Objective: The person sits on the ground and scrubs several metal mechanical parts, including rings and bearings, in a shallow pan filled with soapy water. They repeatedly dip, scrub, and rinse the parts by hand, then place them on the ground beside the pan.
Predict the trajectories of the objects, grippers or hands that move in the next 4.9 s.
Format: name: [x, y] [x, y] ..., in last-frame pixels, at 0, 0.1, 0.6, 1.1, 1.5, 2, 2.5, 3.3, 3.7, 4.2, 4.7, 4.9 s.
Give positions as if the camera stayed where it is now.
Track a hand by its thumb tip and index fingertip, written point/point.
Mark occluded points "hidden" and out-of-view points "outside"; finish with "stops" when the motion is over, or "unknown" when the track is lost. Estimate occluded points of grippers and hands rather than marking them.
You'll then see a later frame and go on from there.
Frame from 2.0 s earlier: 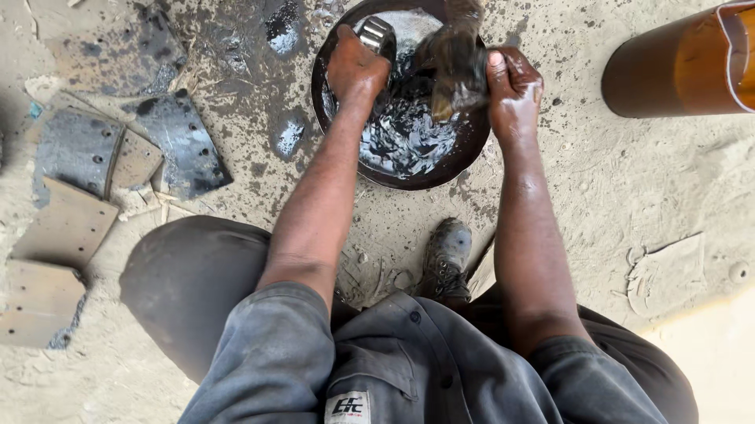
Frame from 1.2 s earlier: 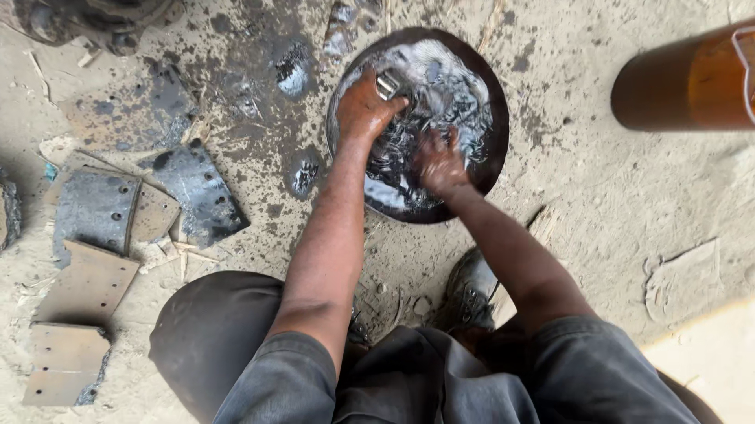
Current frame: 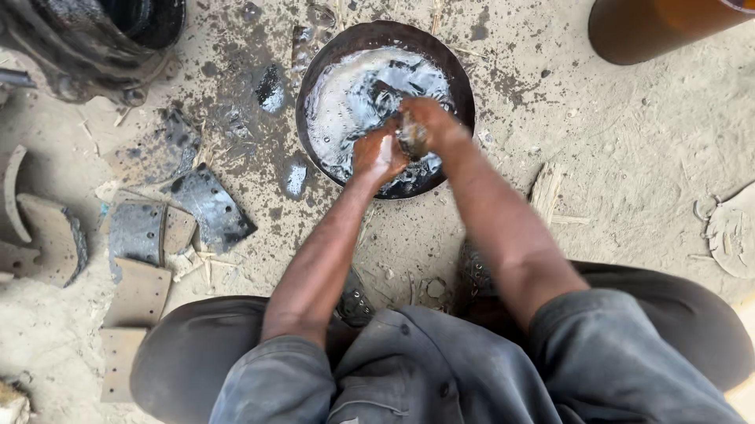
steel tapered roller bearing: [403, 139] [416, 131] [390, 88] [375, 105] [382, 94] [406, 61] [391, 95] [384, 99] [383, 86] [347, 90] [372, 134] [373, 139]
dirty brown wet rag: [413, 134] [430, 121] [408, 85] [404, 98] [406, 100] [409, 109] [413, 108] [408, 106] [398, 114] [393, 136] [435, 130] [419, 140]
left hand: [400, 148]/[394, 132] [408, 150]/[400, 119] [392, 88]/[381, 68] [384, 107]/[379, 90] [392, 96]/[384, 78] [421, 76]/[397, 59] [406, 94]/[372, 77] [405, 80]/[383, 76] [391, 86]/[368, 66] [343, 69]/[329, 73] [350, 100]/[361, 117] [354, 106]/[377, 117]
right hand: [402, 103]/[405, 101] [412, 88]/[411, 92] [410, 40]/[399, 29] [391, 74]/[378, 46] [419, 43]/[391, 51] [408, 62]/[387, 65] [402, 72]/[404, 44] [408, 56]/[400, 50] [414, 81]/[379, 94] [369, 157]/[381, 127] [412, 149]/[421, 120] [416, 109]/[436, 106]

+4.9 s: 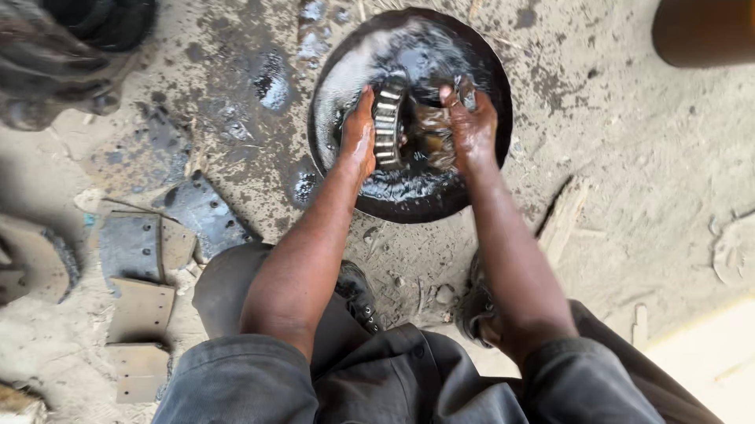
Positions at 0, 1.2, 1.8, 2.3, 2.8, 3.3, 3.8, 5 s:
steel tapered roller bearing: [389, 126] [405, 124] [377, 124] [367, 108] [366, 118] [364, 93] [390, 111] [383, 136]
dirty brown wet rag: [440, 127] [417, 78] [480, 44] [412, 115] [427, 105] [366, 65] [399, 92] [407, 101]
left hand: [370, 88]/[394, 99] [398, 93]/[391, 126] [354, 80]/[373, 104] [344, 119]/[340, 79] [337, 91]/[352, 100] [350, 89]/[362, 105] [393, 103]/[385, 112] [366, 100]/[376, 128]
right hand: [440, 94]/[459, 87] [449, 77]/[438, 77] [535, 34]/[521, 29] [397, 149]/[415, 102] [429, 114]/[435, 83] [367, 85]/[366, 66] [393, 69]/[387, 69] [393, 128]/[409, 111]

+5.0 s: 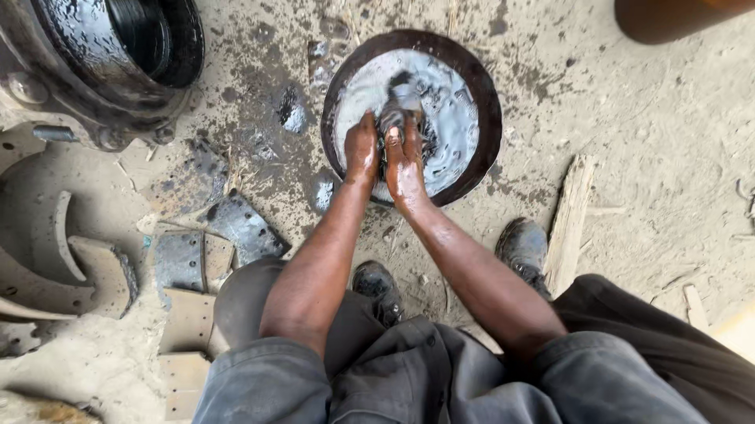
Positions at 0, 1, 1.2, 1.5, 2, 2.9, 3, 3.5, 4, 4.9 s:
steel tapered roller bearing: [386, 141] [404, 131] [391, 149] [394, 139] [369, 127] [363, 138] [361, 141] [373, 137] [378, 148] [405, 131]
dirty brown wet rag: [401, 104] [435, 144] [408, 98] [428, 140] [434, 120] [414, 143] [425, 137] [379, 120] [369, 112] [442, 111]
left hand: [365, 112]/[378, 136] [365, 100]/[374, 111] [375, 100]/[382, 132] [370, 99]/[364, 137] [348, 93]/[348, 130] [334, 100]/[347, 125] [330, 104]/[346, 119] [349, 122]/[370, 127] [348, 118]/[369, 127] [415, 114]/[399, 123]
right hand: [392, 129]/[404, 113] [439, 99]/[414, 102] [399, 94]/[405, 90] [414, 108]/[410, 96] [395, 183]/[402, 144] [394, 171]/[395, 142] [406, 160]/[411, 139] [373, 156]/[383, 133] [370, 116]/[385, 99] [439, 94]/[409, 104]

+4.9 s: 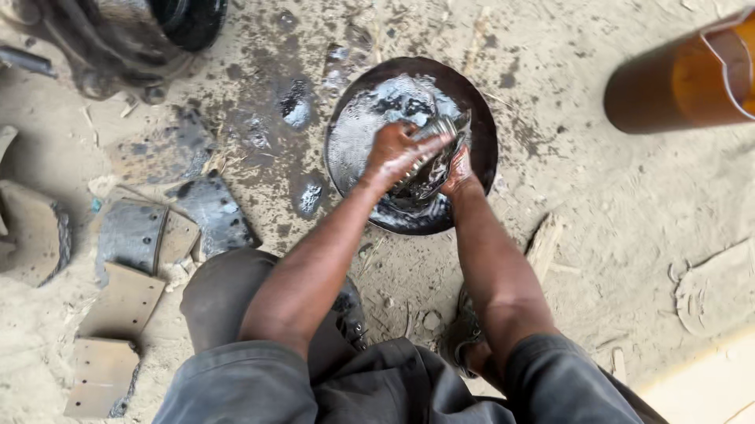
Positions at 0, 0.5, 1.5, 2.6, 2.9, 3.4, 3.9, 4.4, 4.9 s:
steel tapered roller bearing: [427, 155] [448, 132] [435, 140] [430, 153] [440, 124] [467, 143] [483, 126] [463, 138] [451, 145]
dirty brown wet rag: [453, 147] [473, 140] [473, 134] [463, 146] [424, 188] [484, 149] [417, 180] [396, 162] [411, 134]
left hand: [441, 142]/[422, 147] [440, 105]/[437, 117] [431, 91]/[423, 129] [419, 108]/[409, 143] [402, 80]/[409, 99] [473, 144]/[464, 148] [437, 177]/[410, 150] [408, 165]/[391, 153] [396, 118]/[393, 100]
right hand: [455, 132]/[425, 134] [479, 108]/[449, 103] [486, 95]/[457, 108] [465, 124]/[456, 124] [445, 152]/[437, 150] [510, 119]/[486, 120] [536, 100]/[503, 103] [499, 111]/[475, 114] [481, 114]/[461, 126]

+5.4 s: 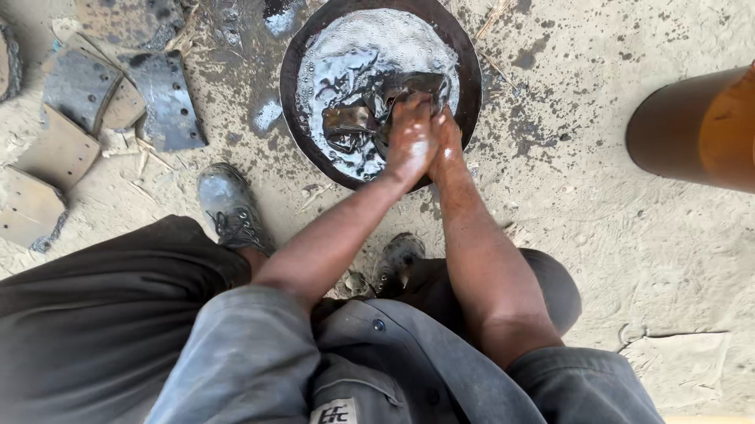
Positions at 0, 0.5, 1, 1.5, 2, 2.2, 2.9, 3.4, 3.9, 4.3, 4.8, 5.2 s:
steel tapered roller bearing: [407, 124] [411, 134] [409, 131] [410, 130] [412, 130] [411, 130] [416, 127] [411, 140] [413, 145] [414, 143] [413, 142] [415, 135]
dirty brown wet rag: [389, 100] [374, 114] [370, 109] [362, 113] [370, 102] [366, 103] [348, 120] [349, 120] [380, 100] [372, 96] stops
left hand: [436, 113]/[431, 104] [419, 97]/[419, 86] [392, 108]/[419, 99] [404, 104]/[419, 96] [392, 102]/[422, 98] [396, 104]/[422, 99] [383, 108]/[394, 98] [397, 102]/[404, 100] [424, 112]/[443, 101] [422, 102]/[432, 97] [392, 113]/[421, 103] [384, 111]/[399, 95]
right hand: [445, 102]/[423, 103] [439, 100]/[417, 106] [441, 103]/[425, 107] [444, 101]/[424, 108] [445, 101]/[425, 110] [444, 100]/[423, 109] [454, 109]/[436, 115] [450, 107]/[428, 116] [448, 110]/[441, 108] [447, 112]/[436, 111] [446, 113]/[431, 116] [444, 100]/[430, 108]

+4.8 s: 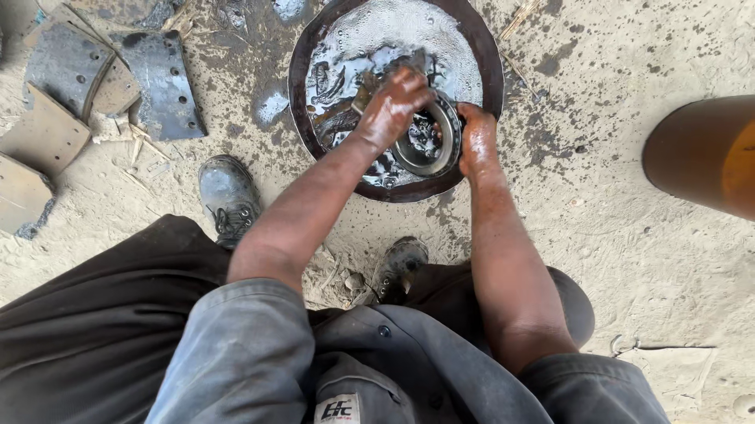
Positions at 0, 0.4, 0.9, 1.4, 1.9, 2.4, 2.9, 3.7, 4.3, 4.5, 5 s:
steel tapered roller bearing: [426, 133] [431, 126] [420, 140] [431, 143] [422, 135] [420, 133] [419, 118] [416, 120] [427, 111] [428, 90] [430, 60]
dirty brown wet rag: [383, 85] [388, 81] [390, 90] [408, 96] [397, 81] [365, 102] [382, 91] [363, 98] hidden hidden hidden
left hand: [403, 101]/[435, 91] [396, 98]/[414, 82] [425, 99]/[433, 99] [403, 102]/[436, 92] [413, 99]/[428, 88] [383, 107]/[396, 97] [411, 78]/[421, 72] [383, 111]/[385, 101] [390, 128]/[383, 129] [379, 49]/[370, 47] [375, 70]/[356, 40]
right hand: [464, 105]/[447, 106] [464, 92]/[447, 99] [460, 112]/[441, 112] [466, 114]/[452, 116] [457, 103]/[438, 108] [460, 99]/[443, 102] [447, 98]/[441, 88] [460, 91]/[448, 98] [452, 42]/[435, 47] [459, 34]/[442, 40] [461, 21]/[446, 29]

